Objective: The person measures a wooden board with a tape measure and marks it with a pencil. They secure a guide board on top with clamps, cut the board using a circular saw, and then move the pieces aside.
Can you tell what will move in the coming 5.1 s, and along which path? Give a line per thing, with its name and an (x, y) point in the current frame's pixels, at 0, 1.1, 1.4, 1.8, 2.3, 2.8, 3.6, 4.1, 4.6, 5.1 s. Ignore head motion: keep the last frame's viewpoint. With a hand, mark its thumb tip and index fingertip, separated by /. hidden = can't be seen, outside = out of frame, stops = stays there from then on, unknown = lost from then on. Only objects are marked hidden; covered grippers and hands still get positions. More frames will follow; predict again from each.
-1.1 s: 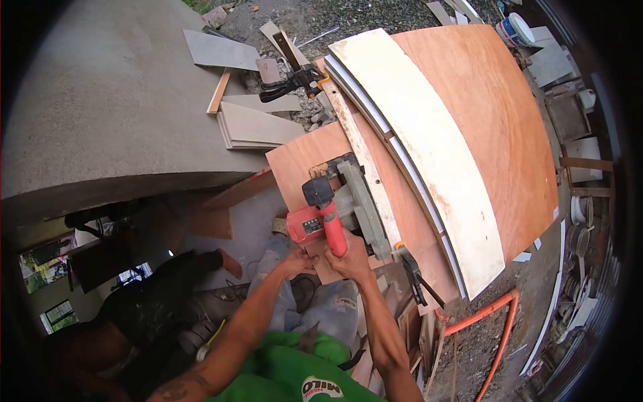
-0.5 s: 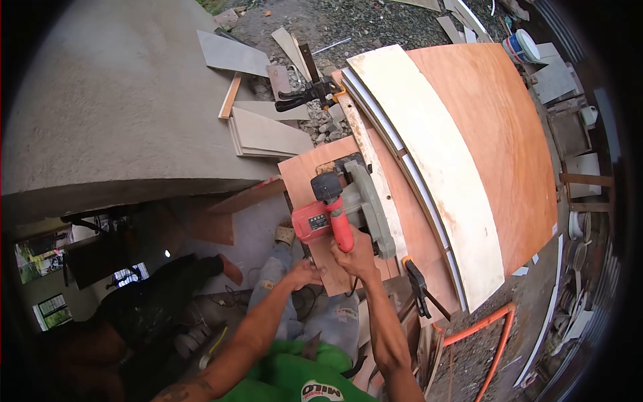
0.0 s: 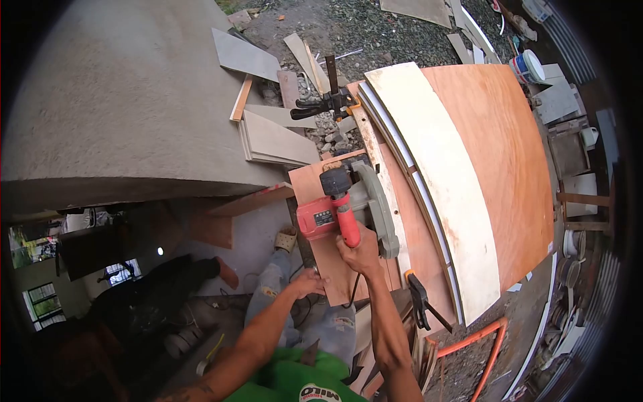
red and grey circular saw: (349, 208) (337, 186) (333, 182) (328, 176) (296, 220) (328, 277) (267, 318) (240, 327) (240, 325) (242, 322)
small rectangular plywood piece: (330, 246) (334, 239) (335, 238) (323, 245) (257, 267) (233, 257) (243, 290) (248, 294) (256, 289) (250, 291)
right hand: (340, 236)/(346, 233) (333, 209)/(338, 206) (331, 205)/(337, 203) (323, 196)/(328, 191) (295, 253)/(300, 244) (318, 281)/(322, 280) (256, 310)/(262, 311) (230, 321)/(234, 322) stops

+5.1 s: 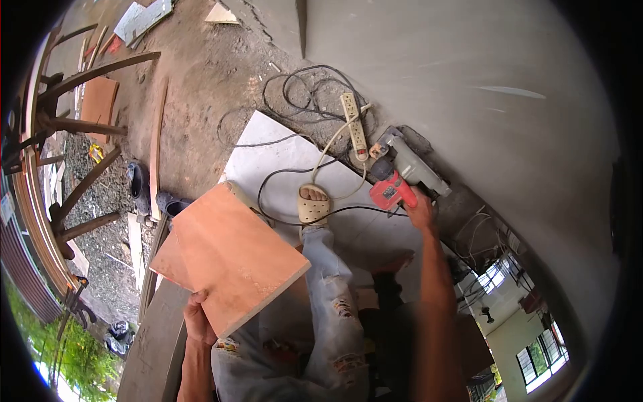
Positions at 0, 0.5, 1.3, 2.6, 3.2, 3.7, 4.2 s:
red and grey circular saw: (404, 176) (401, 173) hidden (406, 196) stops
small rectangular plywood piece: (239, 258) (225, 246) (152, 282) (58, 215) (63, 199) (67, 227) (103, 253)
left hand: (202, 294)/(216, 274) (209, 290)/(217, 272) (147, 319)/(163, 313) (36, 190)/(50, 188) (45, 183)/(59, 182) (35, 207)/(58, 200) (80, 235)/(95, 236)
right hand: (406, 201)/(407, 190) (407, 202)/(407, 190) (166, 277)/(181, 266) unknown

